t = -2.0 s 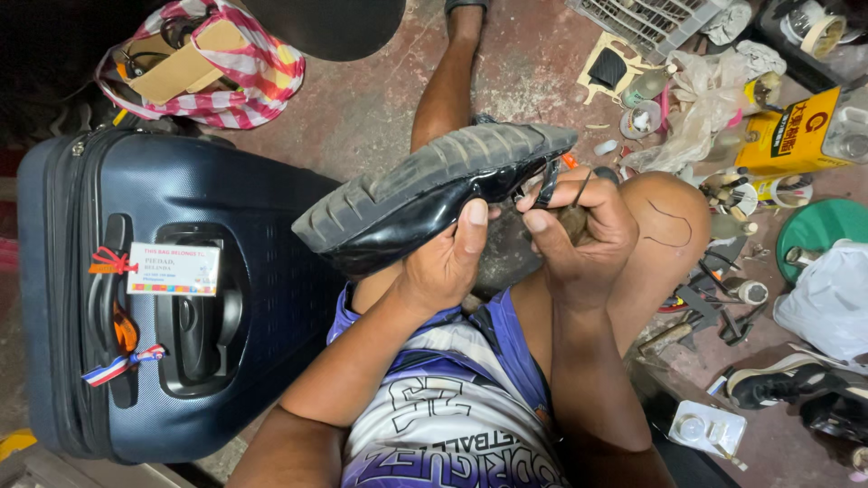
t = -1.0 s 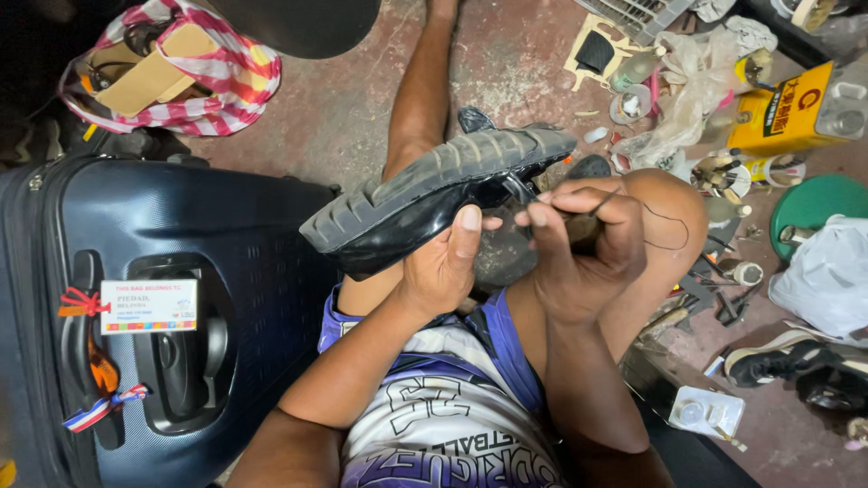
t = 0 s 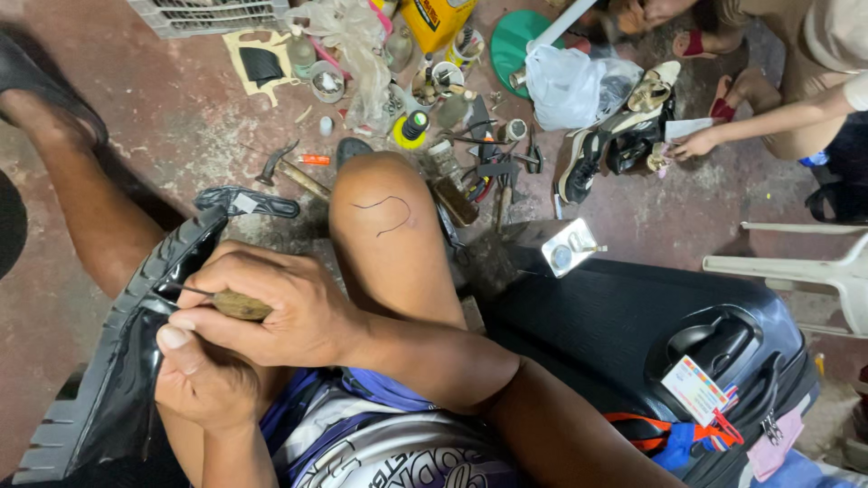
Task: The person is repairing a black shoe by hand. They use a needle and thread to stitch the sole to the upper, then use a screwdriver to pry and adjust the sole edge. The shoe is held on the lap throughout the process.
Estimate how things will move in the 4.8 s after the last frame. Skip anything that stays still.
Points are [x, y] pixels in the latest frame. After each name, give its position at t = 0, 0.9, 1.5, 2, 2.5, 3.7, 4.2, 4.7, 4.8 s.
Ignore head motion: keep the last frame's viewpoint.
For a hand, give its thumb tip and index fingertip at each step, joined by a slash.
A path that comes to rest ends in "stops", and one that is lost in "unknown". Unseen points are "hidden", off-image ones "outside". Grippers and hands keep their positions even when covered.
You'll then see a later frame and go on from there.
black patent shoe with grey sole: [125, 350] [117, 355] [105, 342] [105, 346] stops
wooden-handled stitching awl: [235, 304] [219, 313] stops
left hand: [167, 334]/[226, 307] [152, 348]/[215, 312] [145, 353]/[201, 323] [135, 351]/[200, 322] [134, 353]/[196, 329] stops
right hand: [184, 317]/[197, 297] [172, 338]/[186, 309] [171, 338]/[181, 310] [177, 334]/[185, 308] [179, 340]/[188, 313] [178, 338]/[183, 313] [180, 341]/[186, 312] [184, 333]/[189, 311] [186, 334]/[192, 311]

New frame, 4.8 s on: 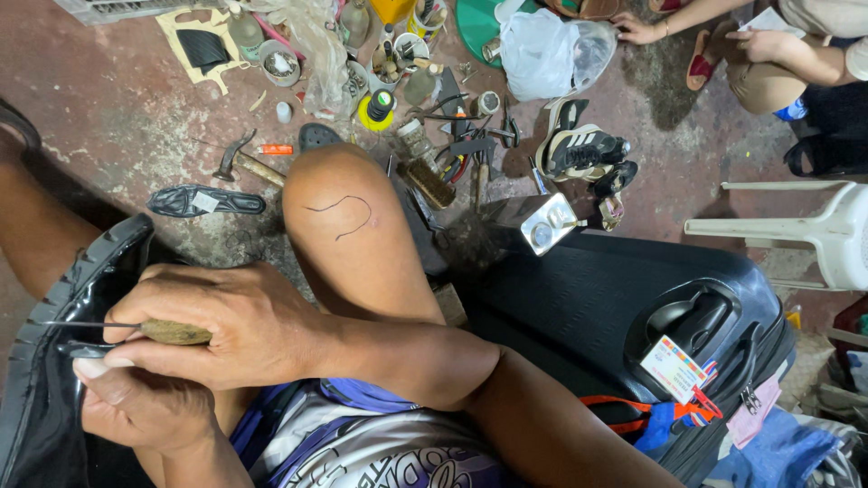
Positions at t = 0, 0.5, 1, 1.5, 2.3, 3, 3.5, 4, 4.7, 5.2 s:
black patent shoe with grey sole: [49, 369] [46, 373] [36, 380] [42, 379] [29, 384] [35, 373] [37, 366] [30, 368] [45, 378] [42, 388]
wooden-handled stitching awl: [164, 331] [178, 327] [178, 331] [180, 331] [184, 333] [187, 329] [185, 330] [176, 332] [489, 115] [442, 115]
left hand: [90, 374]/[161, 344] [80, 368]/[157, 348] [75, 371]/[146, 332] [76, 368]/[144, 326] [68, 377]/[141, 326] [73, 369]/[141, 327] [74, 363]/[157, 338] [72, 362]/[149, 329] [76, 372]/[128, 328] [74, 378]/[115, 323]
right hand: [124, 359]/[131, 333] [135, 355]/[139, 328] [129, 364]/[139, 334] [131, 366]/[144, 334] [135, 365]/[147, 337] [143, 361]/[153, 337] [142, 364]/[154, 335] [130, 368]/[139, 340] [502, 61]/[504, 79] [541, 99]/[538, 101]

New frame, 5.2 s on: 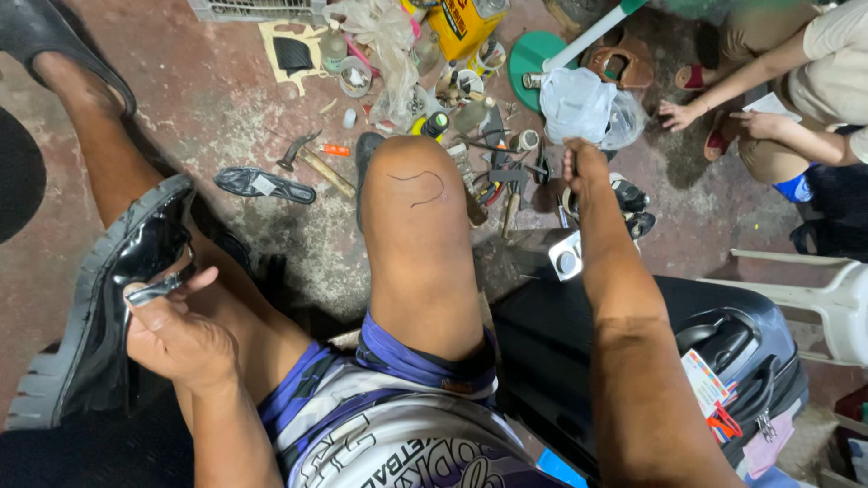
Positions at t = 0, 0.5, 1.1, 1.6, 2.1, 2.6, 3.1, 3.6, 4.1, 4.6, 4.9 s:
black patent shoe with grey sole: [103, 301] [107, 297] [123, 292] [151, 280] [161, 307] [135, 359] [147, 330] [175, 298] [196, 335] [222, 298] [227, 267]
wooden-handled stitching awl: [486, 119] [418, 87] [304, 177] [302, 162] [308, 130] [220, 198] [218, 195] [236, 160] [219, 183] [271, 138] [282, 196]
left hand: [134, 296]/[173, 257] [136, 291]/[187, 272] [152, 282]/[188, 250] [195, 275]/[224, 263] [211, 286]/[217, 248] [204, 322]/[189, 280] [205, 309]/[227, 272] [256, 374]/[216, 331] [171, 305]/[150, 236] [187, 279]/[165, 218] [190, 260]/[150, 199]
right hand: [566, 128]/[563, 129] [381, 106]/[377, 90] [303, 184]/[282, 175] [286, 179]/[270, 161] [275, 140]/[256, 133] [212, 212]/[180, 195] [191, 221]/[172, 200] [195, 178]/[192, 172] [195, 212]/[184, 207] [211, 158]/[228, 145] [232, 271]/[234, 188]

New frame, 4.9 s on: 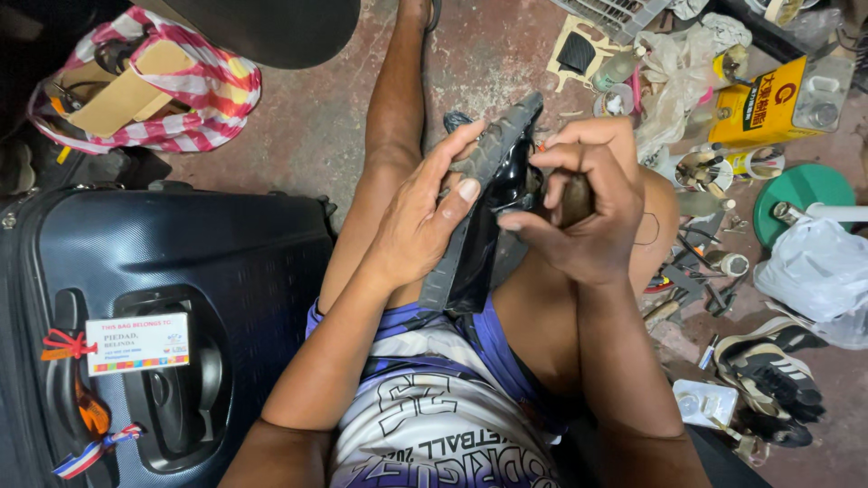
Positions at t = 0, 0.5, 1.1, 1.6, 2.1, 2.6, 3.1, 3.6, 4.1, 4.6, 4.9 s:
wooden-handled stitching awl: [576, 194] [560, 184] [556, 178] [553, 170] [598, 178] [553, 208] [578, 203] [580, 204] [562, 199] stops
left hand: [472, 188]/[472, 125] [480, 187]/[485, 129] [488, 195]/[491, 133] [482, 189]/[491, 139] [461, 185]/[480, 134] [461, 192]/[482, 134] [460, 183]/[479, 133] [464, 192]/[486, 137] [477, 194]/[479, 130] [483, 195]/[484, 128] [485, 193]/[485, 129]
right hand: [493, 218]/[542, 161] [517, 182]/[549, 170] [515, 184]/[550, 159] [512, 177]/[544, 155] [554, 181]/[577, 168] [493, 213]/[522, 187] [522, 225]/[555, 189] [553, 209]/[564, 199] [525, 191]/[538, 195] [527, 187]/[541, 194] [527, 188]/[545, 190]

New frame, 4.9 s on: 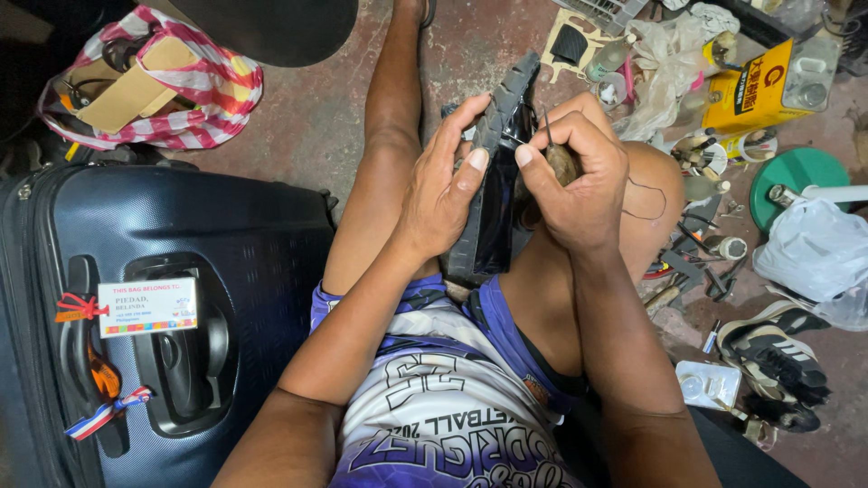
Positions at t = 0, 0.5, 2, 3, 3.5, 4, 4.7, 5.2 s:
black patent shoe with grey sole: [494, 171] [493, 183] [532, 183] [547, 223] [554, 279] [550, 281] [537, 239] [588, 155]
wooden-handled stitching awl: [557, 159] [606, 138] [601, 171] [626, 215] [624, 256] [620, 262] [621, 199] [706, 145]
left hand: [481, 153]/[479, 95] [471, 156]/[486, 106] [534, 169]/[550, 116] [539, 200]/[551, 157] [520, 254]/[534, 221] [529, 248]/[533, 209] [539, 186]/[541, 159] [566, 300]/[570, 284]
right hand: [521, 148]/[539, 150] [575, 134]/[590, 123] [564, 166]/[597, 154] [565, 190]/[621, 202] [545, 248]/[617, 249] [548, 248]/[618, 253] [565, 202]/[614, 190] [653, 129]/[706, 133]

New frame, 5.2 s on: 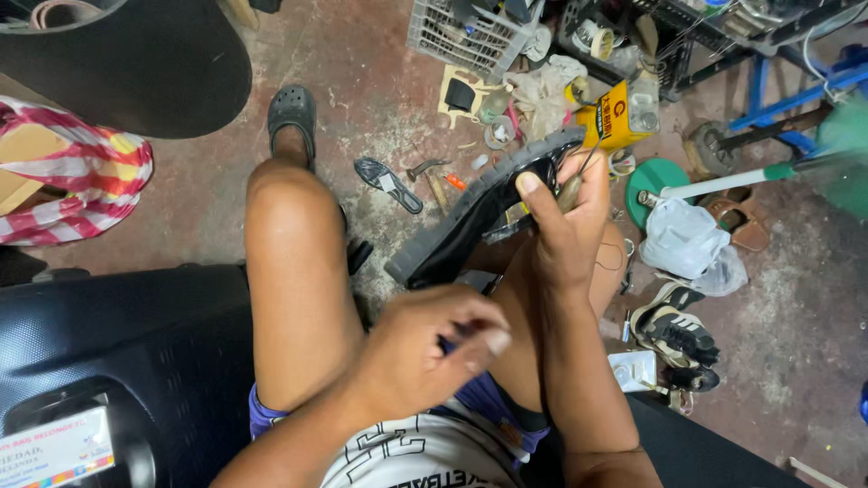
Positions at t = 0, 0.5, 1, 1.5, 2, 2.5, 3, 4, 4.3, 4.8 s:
black patent shoe with grey sole: [481, 206] [478, 155] [359, 182] [323, 208] [312, 227] [306, 225] [302, 221] [304, 218] stops
wooden-handled stitching awl: [571, 188] [584, 166] [470, 188] [454, 175] [434, 193] [401, 208] [395, 201] [401, 197] [398, 204] [410, 199]
left hand: [489, 343]/[490, 326] [509, 218]/[494, 182] [388, 175]/[405, 180] [378, 196]/[383, 184] [368, 207]/[368, 207] [365, 204]/[364, 201] [364, 201]/[362, 200] [373, 197]/[375, 208] [365, 197]/[369, 197] [367, 199]/[376, 194]
right hand: [529, 179]/[569, 178] [535, 145]/[582, 150] [428, 184]/[464, 177] [401, 175]/[448, 159] [448, 163]/[442, 174] [385, 193]/[375, 175] [381, 195]/[373, 177] [385, 186]/[384, 182] [378, 192]/[386, 188] [384, 184]/[393, 183]

